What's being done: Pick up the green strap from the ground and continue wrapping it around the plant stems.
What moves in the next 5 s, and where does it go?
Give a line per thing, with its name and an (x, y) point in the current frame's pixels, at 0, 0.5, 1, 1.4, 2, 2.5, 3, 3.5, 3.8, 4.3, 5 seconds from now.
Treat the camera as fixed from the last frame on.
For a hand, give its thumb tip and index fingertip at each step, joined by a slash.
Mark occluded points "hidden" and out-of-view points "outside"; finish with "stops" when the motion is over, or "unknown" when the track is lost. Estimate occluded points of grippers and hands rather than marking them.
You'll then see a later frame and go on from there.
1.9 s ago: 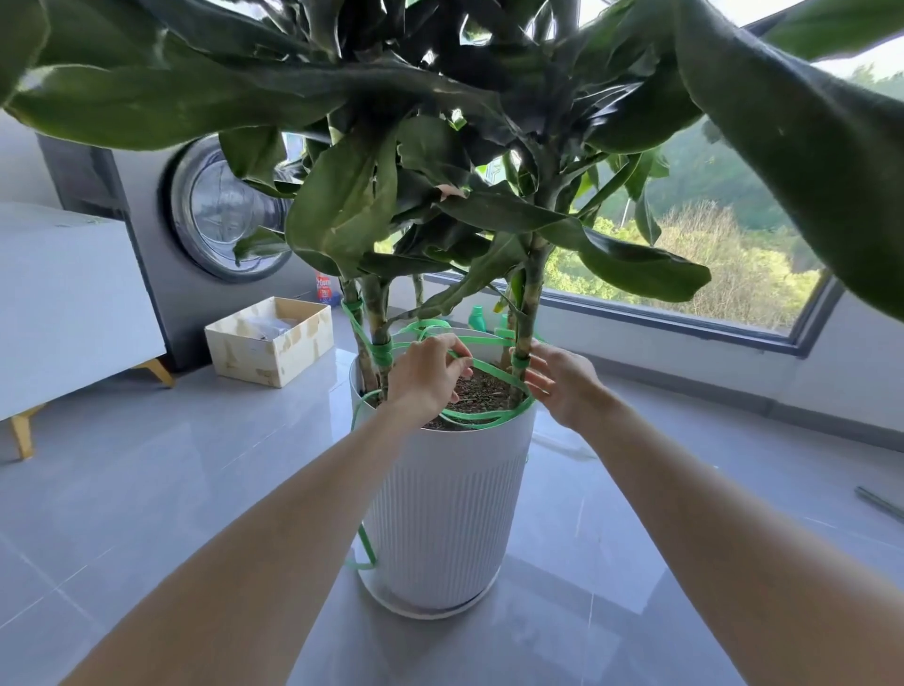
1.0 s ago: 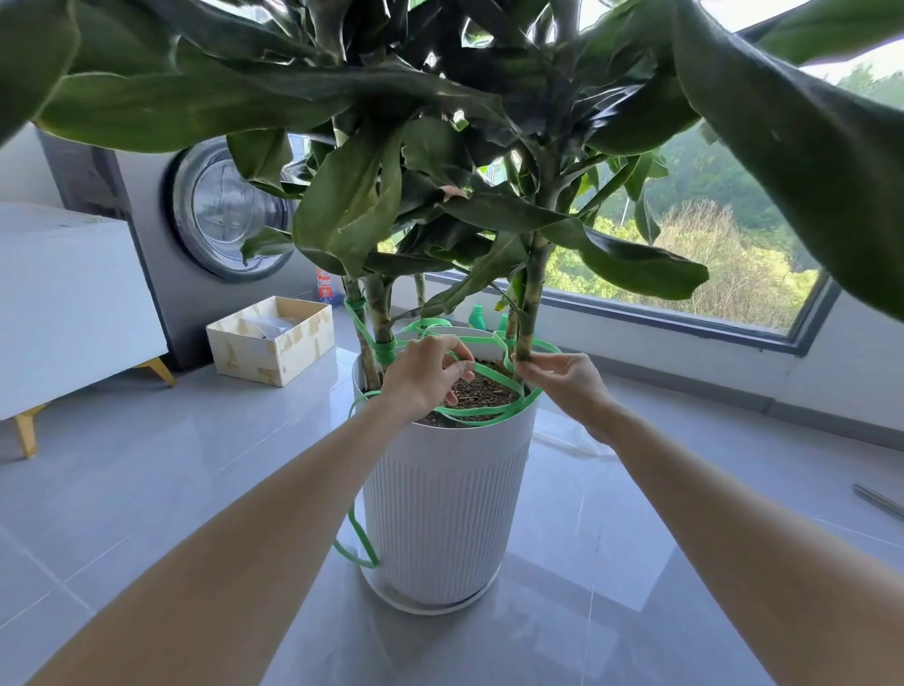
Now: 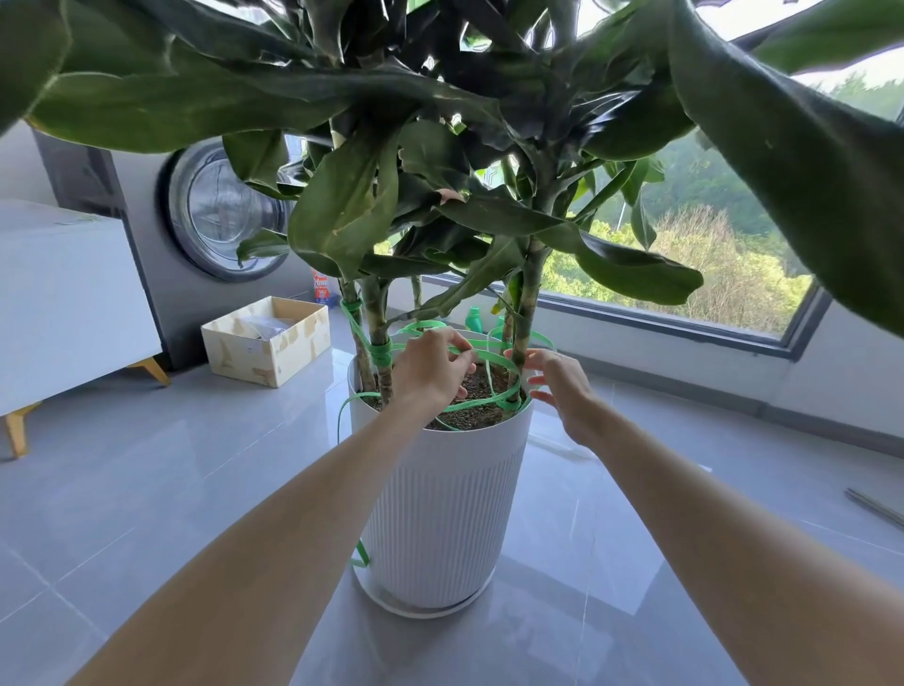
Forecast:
green plastic strap: (490, 359) (486, 358) (481, 351) (483, 349) (484, 347) (483, 348) (481, 349) (470, 383) (467, 393) (496, 396) (495, 393)
left hand: (471, 347)/(466, 348) (470, 343)/(465, 344) (468, 337)/(467, 342) (470, 341)/(468, 346) (469, 339)/(467, 345) (463, 347)/(465, 333) (455, 364)/(449, 353) (426, 369)/(430, 365) (400, 385)/(404, 385) (473, 379)/(474, 397) (481, 398)/(473, 409)
right hand: (527, 362)/(506, 361) (523, 348)/(494, 360) (524, 344)/(493, 342) (529, 331)/(501, 360) (510, 334)/(490, 340) (518, 334)/(533, 335) (541, 370)/(524, 393) (541, 419)/(541, 447) (500, 480)/(527, 508) (467, 521)/(484, 549) (543, 488)/(542, 485)

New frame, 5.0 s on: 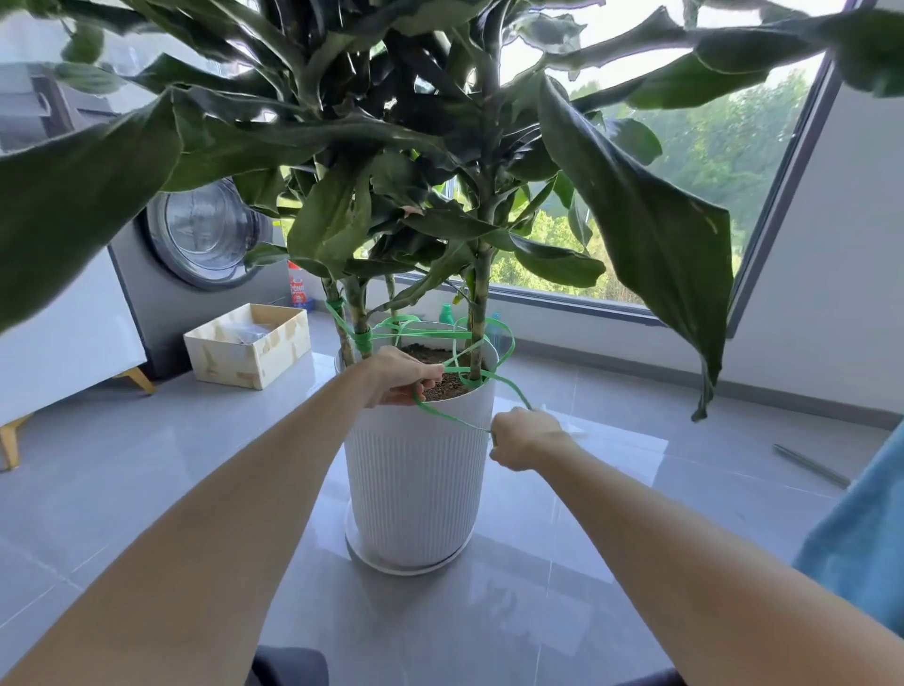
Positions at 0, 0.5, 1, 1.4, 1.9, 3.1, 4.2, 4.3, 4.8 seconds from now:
green plastic strap: (459, 369) (439, 360) (426, 364) (421, 363) (436, 378) (434, 331) stops
left hand: (447, 372)/(442, 382) (419, 369)/(417, 382) (402, 371)/(396, 383) (397, 374)/(391, 381) (413, 397)/(413, 402) (375, 347)/(362, 343) (369, 346)/(361, 345) (366, 345)/(357, 347) (395, 344)/(393, 352)
right hand: (501, 442)/(501, 441) (455, 483)/(465, 500) (462, 480)/(478, 506) (463, 397)/(450, 398) (462, 358)/(463, 359) (499, 334)/(499, 328) (509, 340)/(508, 339) (505, 342)/(506, 341) (472, 366)/(467, 378)

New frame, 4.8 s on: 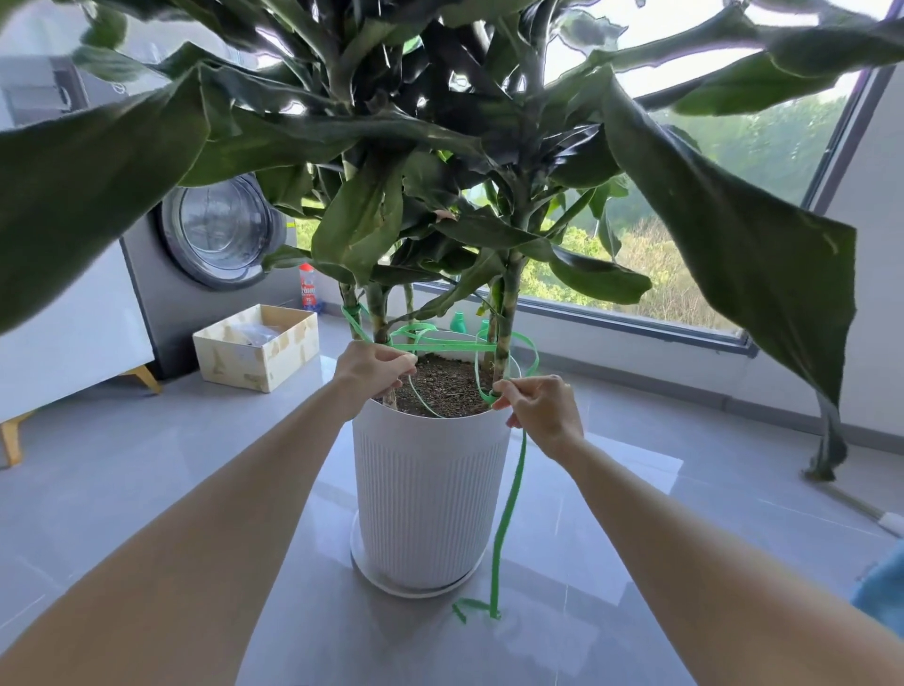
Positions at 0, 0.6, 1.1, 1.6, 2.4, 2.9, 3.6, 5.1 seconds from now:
green plastic strap: (455, 347) (460, 350) (456, 374) (441, 356) (442, 366) (443, 362) (433, 356) (426, 356)
left hand: (415, 354)/(412, 363) (430, 393)/(432, 396) (459, 431)/(450, 422) (419, 385)/(408, 386) (399, 367)/(389, 376) (392, 363)/(382, 377) (376, 355)/(372, 361) (372, 352)/(352, 342)
right hand: (496, 380)/(490, 393) (464, 385)/(465, 387) (449, 365)/(465, 373) (449, 363)/(452, 373) (502, 371)/(495, 350) (498, 367)/(494, 346) (492, 364)/(492, 348) (472, 357)/(469, 352)

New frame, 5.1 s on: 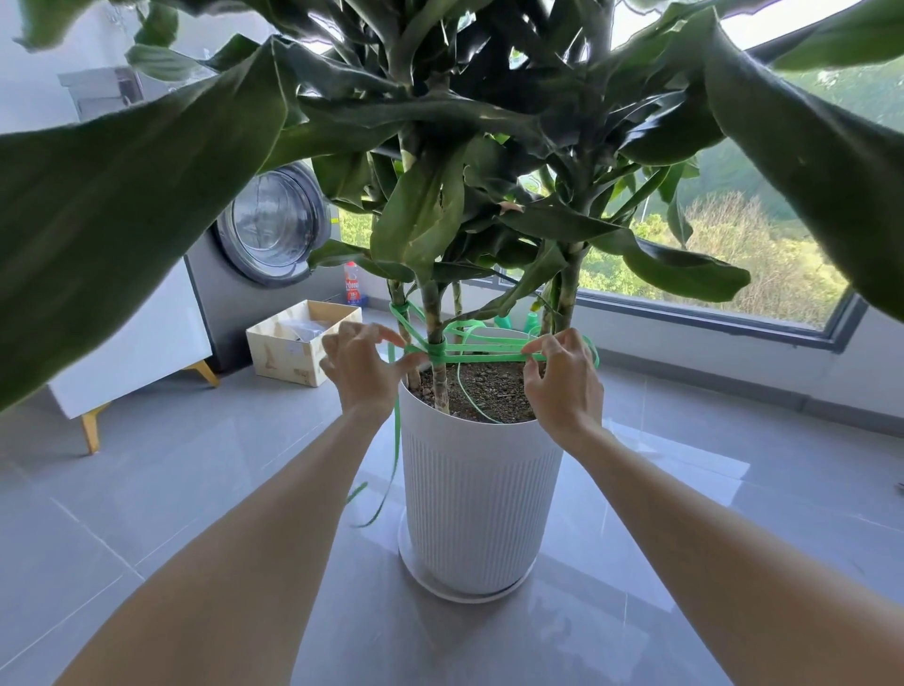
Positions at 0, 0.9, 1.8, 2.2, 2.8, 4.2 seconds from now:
green plastic strap: (480, 356) (471, 356) (455, 354) (473, 354) (506, 351) (531, 353)
left hand: (424, 353)/(403, 342) (433, 360)/(436, 346) (431, 356)/(439, 340) (421, 349)/(426, 353) (481, 346)/(500, 329) (509, 334)/(504, 328)
right hand: (530, 358)/(526, 353) (518, 342)/(511, 338) (479, 325)/(471, 339) (523, 348)/(512, 338) (542, 355)/(526, 319) (576, 334)/(546, 347)

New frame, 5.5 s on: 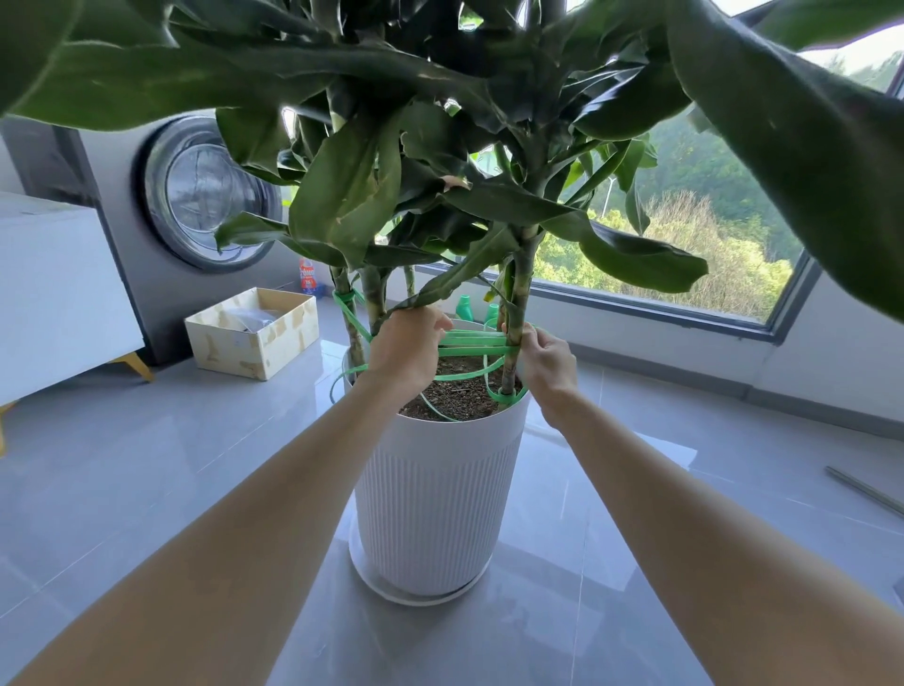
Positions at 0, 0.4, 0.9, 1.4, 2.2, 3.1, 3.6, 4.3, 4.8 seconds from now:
green plastic strap: (472, 347) (471, 349) (469, 346) (472, 346) (469, 344) (453, 346) (460, 348) (479, 365) (491, 375)
left hand: (440, 327)/(448, 320) (423, 332)/(442, 324) (427, 329)/(438, 321) (427, 332)/(437, 323) (422, 334)/(434, 322) (373, 360)/(392, 358) (368, 361)/(389, 356) (443, 363)/(445, 369) (488, 398)/(489, 416)
right hand: (530, 324)/(506, 340) (509, 337)/(517, 330) (520, 338)/(550, 352) (521, 339)/(551, 355) (528, 351)/(561, 355) (503, 384)/(501, 414) (480, 433)/(483, 472) (459, 452)/(465, 495) (447, 459)/(443, 486)

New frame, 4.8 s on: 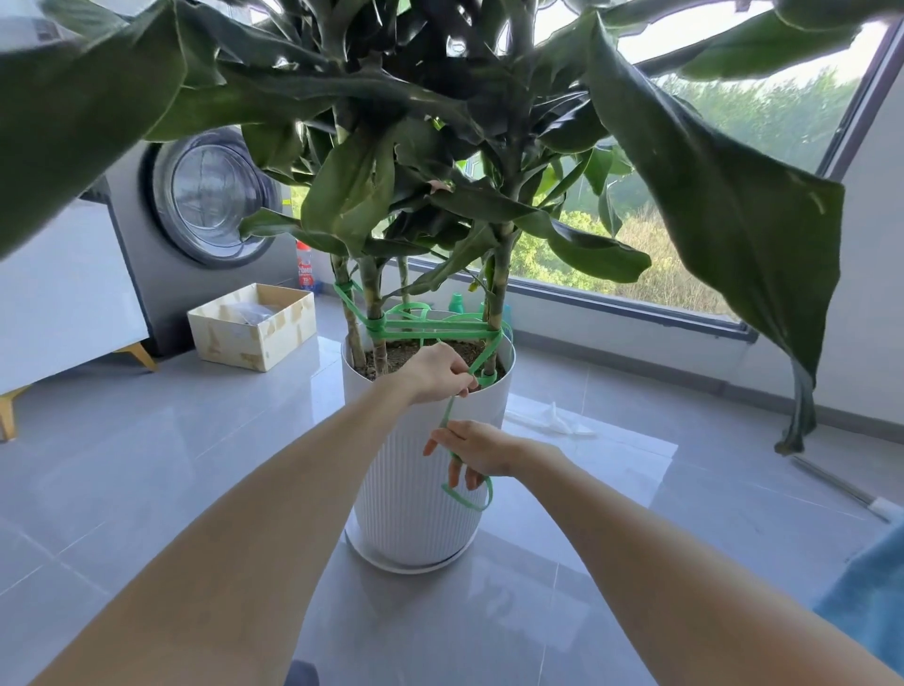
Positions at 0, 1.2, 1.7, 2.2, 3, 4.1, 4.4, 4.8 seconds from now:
green plastic strap: (473, 356) (432, 332) (434, 333) (427, 332) (392, 331) (390, 331) (391, 331) (399, 331)
left hand: (470, 376)/(471, 393) (381, 333)/(372, 337) (380, 336)/(370, 339) (380, 335)/(369, 340) (372, 338)/(363, 339) (368, 329)/(358, 325) (371, 334)/(364, 328) (373, 336)/(375, 325)
right hand: (434, 429)/(430, 454) (481, 345)/(477, 326) (493, 330)/(484, 324) (486, 331)/(479, 349) (413, 328)/(407, 334) (411, 330)/(402, 339) (414, 330)/(402, 341) (436, 324)/(424, 319)

